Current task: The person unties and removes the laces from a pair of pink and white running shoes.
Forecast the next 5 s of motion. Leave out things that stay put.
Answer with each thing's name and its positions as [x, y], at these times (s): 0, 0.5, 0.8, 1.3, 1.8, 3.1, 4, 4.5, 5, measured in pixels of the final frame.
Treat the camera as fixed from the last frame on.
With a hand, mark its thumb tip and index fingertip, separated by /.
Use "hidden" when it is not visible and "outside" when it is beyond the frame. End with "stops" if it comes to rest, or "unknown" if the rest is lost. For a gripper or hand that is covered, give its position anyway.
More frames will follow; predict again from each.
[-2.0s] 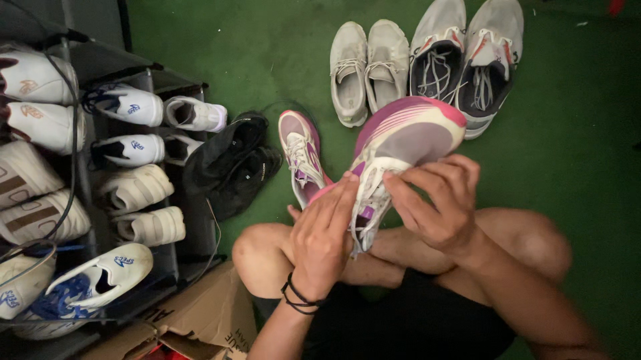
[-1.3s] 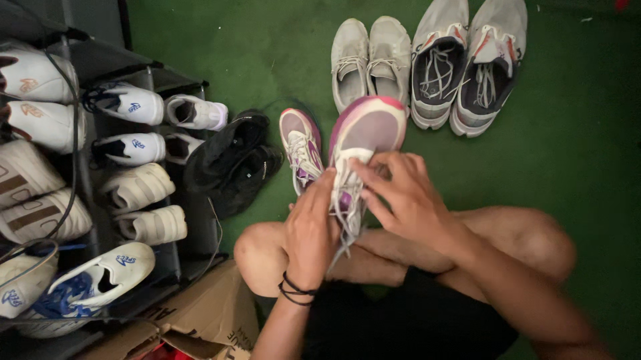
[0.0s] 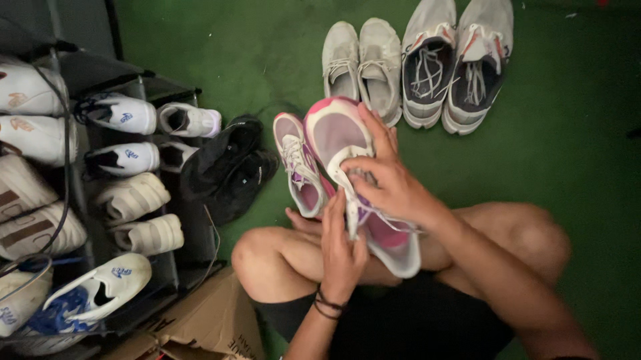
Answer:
pink and white running shoe: [359, 180] [339, 144] [345, 152] [343, 153] [343, 151] [347, 163] [340, 168] [336, 168] [333, 172]
white shoelace: [365, 205] [349, 204] [357, 174] [338, 171] [339, 160] [339, 170] [314, 265] [240, 236] [251, 182]
left hand: [364, 231]/[345, 195] [340, 187]/[317, 168] [354, 161]/[330, 150] [334, 165]/[326, 152] [335, 163]/[334, 157] [320, 163]/[323, 166] [219, 324]/[228, 333] [294, 251]/[300, 257] [314, 172]/[311, 169]
right hand: [351, 184]/[343, 178] [341, 182]/[327, 178] [360, 162]/[349, 152] [348, 166]/[333, 158] [339, 161]/[342, 156] [355, 187]/[356, 165] [352, 208]/[385, 192] [341, 195]/[360, 199] [347, 199]/[359, 189]

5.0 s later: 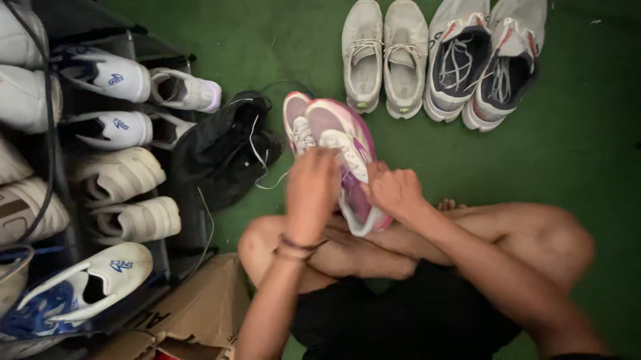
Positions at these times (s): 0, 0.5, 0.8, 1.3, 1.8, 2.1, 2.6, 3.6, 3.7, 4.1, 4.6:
pink and white running shoe: [349, 163] [353, 187] [361, 197] [362, 219] [354, 205] [370, 191] [360, 175] [361, 151] [366, 145] [377, 152] [371, 153]
white shoelace: [265, 170] [272, 174] [282, 180] [356, 230] [353, 244] [377, 271] [407, 275] [357, 272] [353, 254] [373, 203] [390, 241]
left hand: [337, 163]/[332, 159] [352, 202]/[349, 207] [376, 226]/[356, 232] [378, 243]/[355, 248] [356, 261]/[351, 273] [369, 305]/[376, 305] outside outside [362, 342]/[362, 331] [424, 286]/[405, 263] [358, 153]/[358, 156]
right hand: [363, 193]/[375, 183] [391, 222]/[402, 218] [399, 241]/[407, 236] [399, 255]/[406, 247] [407, 243]/[416, 242] [418, 212]/[417, 210] [400, 187]/[404, 187] [408, 173]/[410, 175] [404, 171]/[406, 173] [400, 158]/[402, 159] [382, 154]/[386, 148]

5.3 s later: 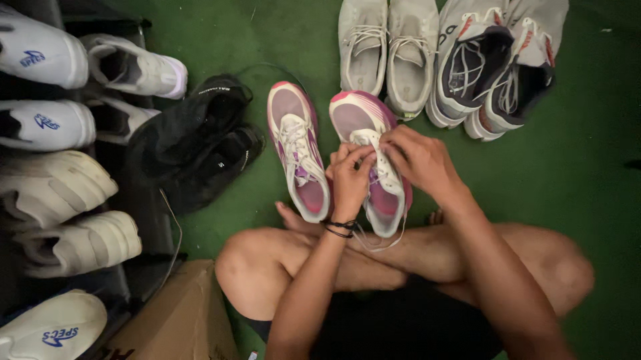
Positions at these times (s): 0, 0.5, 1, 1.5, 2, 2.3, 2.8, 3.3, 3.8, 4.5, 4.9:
pink and white running shoe: [373, 160] [372, 161] [374, 160] [371, 160] [376, 161] [374, 159] [368, 166] [367, 219] [369, 241] [377, 278] [380, 273]
white shoelace: [373, 170] [374, 168] [377, 157] [402, 138] [382, 180] [382, 181] [381, 194] [390, 273] [374, 291] [348, 333] [340, 338]
left hand: [375, 160]/[376, 155] [380, 158]/[376, 154] [373, 165]/[371, 164] [367, 168]/[371, 151] [388, 189]/[388, 174] [382, 194]/[374, 171] [376, 210]/[383, 191] [384, 290]/[384, 295] [366, 290]/[368, 297] outside/[313, 344] outside/[303, 338]
right hand: [385, 154]/[383, 150] [384, 166]/[381, 155] [387, 167]/[390, 157] [423, 146]/[416, 152] [407, 203]/[419, 188] [411, 192]/[416, 193] [414, 199]/[417, 192] [420, 257]/[425, 247] [423, 266]/[424, 258] [443, 293]/[434, 283] [441, 292]/[430, 275]

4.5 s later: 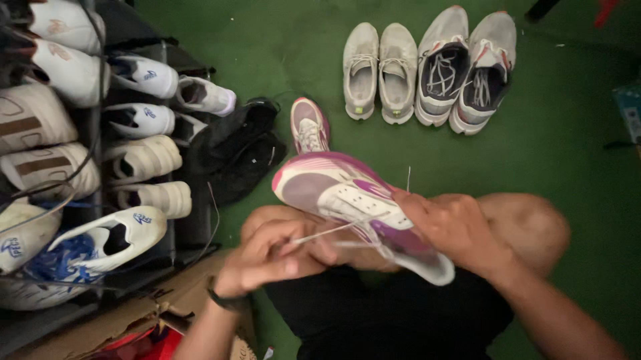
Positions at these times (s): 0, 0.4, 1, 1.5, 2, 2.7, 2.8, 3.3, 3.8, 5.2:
pink and white running shoe: [359, 208] [364, 213] [374, 188] [371, 215] [376, 227] [372, 230] [373, 230] [374, 232] [373, 231] [362, 241]
white shoelace: [330, 233] [320, 222] [350, 193] [352, 204] [359, 216] [353, 224] [352, 223] [396, 220] [364, 264] [367, 249]
left hand: [306, 268]/[306, 246] [289, 237]/[295, 224] [358, 230]/[360, 208] [358, 239]/[360, 228] [364, 242]/[369, 240] [368, 260]/[357, 248] [368, 260]/[359, 250] [358, 260]/[353, 252] [373, 260]/[367, 248] [355, 253]/[359, 256]
right hand: [411, 216]/[403, 209] [416, 228]/[403, 210] [395, 222]/[397, 198] [363, 240]/[366, 232] [372, 241]/[382, 237] [372, 254]/[375, 241] [369, 252]/[370, 238] [418, 239]/[411, 254] [383, 263]/[394, 235] [396, 262]/[392, 243]

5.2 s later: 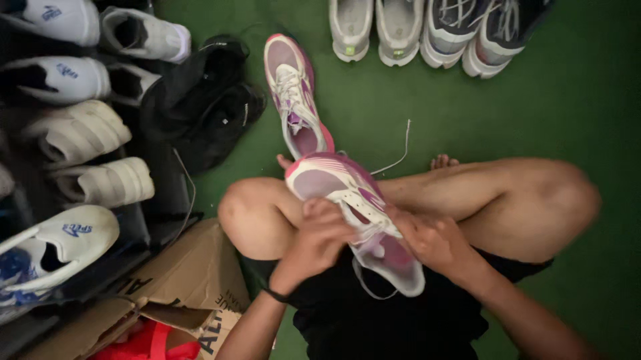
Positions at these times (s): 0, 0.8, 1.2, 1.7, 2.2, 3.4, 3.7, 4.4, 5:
pink and white running shoe: [356, 215] [364, 189] [371, 166] [384, 171] [406, 178] [384, 200] [377, 209] stops
white shoelace: [363, 235] [319, 226] [350, 176] [355, 163] [362, 165] [401, 219] [397, 202] [388, 195] [394, 201]
left hand: [349, 240]/[354, 243] [286, 254]/[300, 260] [293, 260]/[281, 243] [386, 202]/[392, 191] [396, 216]/[402, 208] [394, 221]/[400, 217] [372, 213]/[388, 194] [368, 196]/[376, 187] [389, 211]/[387, 204]
right hand: [395, 237]/[389, 216] [417, 214]/[420, 192] [417, 201]/[423, 180] [400, 215]/[409, 197] [420, 220]/[413, 216] [410, 243]/[415, 229] [402, 244]/[411, 240] stops

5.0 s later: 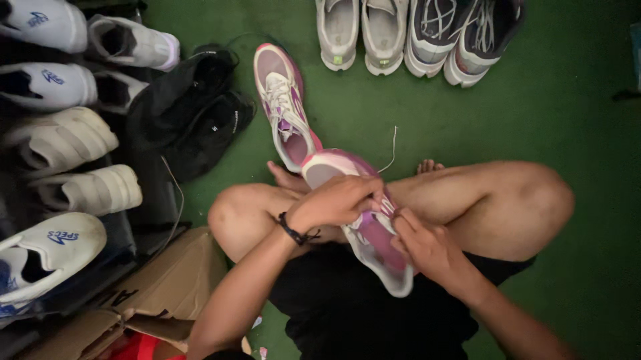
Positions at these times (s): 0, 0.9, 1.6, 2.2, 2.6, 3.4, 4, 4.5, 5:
pink and white running shoe: [365, 215] [370, 204] [381, 202] [462, 158] [441, 184] [435, 185] [418, 188] [378, 188] [383, 188]
white shoelace: [385, 205] [352, 201] [351, 229] [272, 244] [399, 197] [309, 247] [336, 194] [368, 179] [344, 169]
left hand: [380, 215]/[378, 208] [346, 185]/[346, 173] [325, 231]/[330, 240] [67, 308]/[47, 307] [369, 241]/[363, 196] [223, 296]/[232, 296] [406, 241]/[393, 228] [368, 192]/[361, 200] [386, 198]/[379, 195]
right hand: [393, 245]/[400, 240] [407, 228]/[404, 219] [431, 207]/[428, 218] [526, 173]/[517, 181] [506, 204]/[497, 203] [503, 196]/[493, 201] [483, 216]/[474, 215] [402, 222]/[410, 210] [397, 187]/[398, 187]

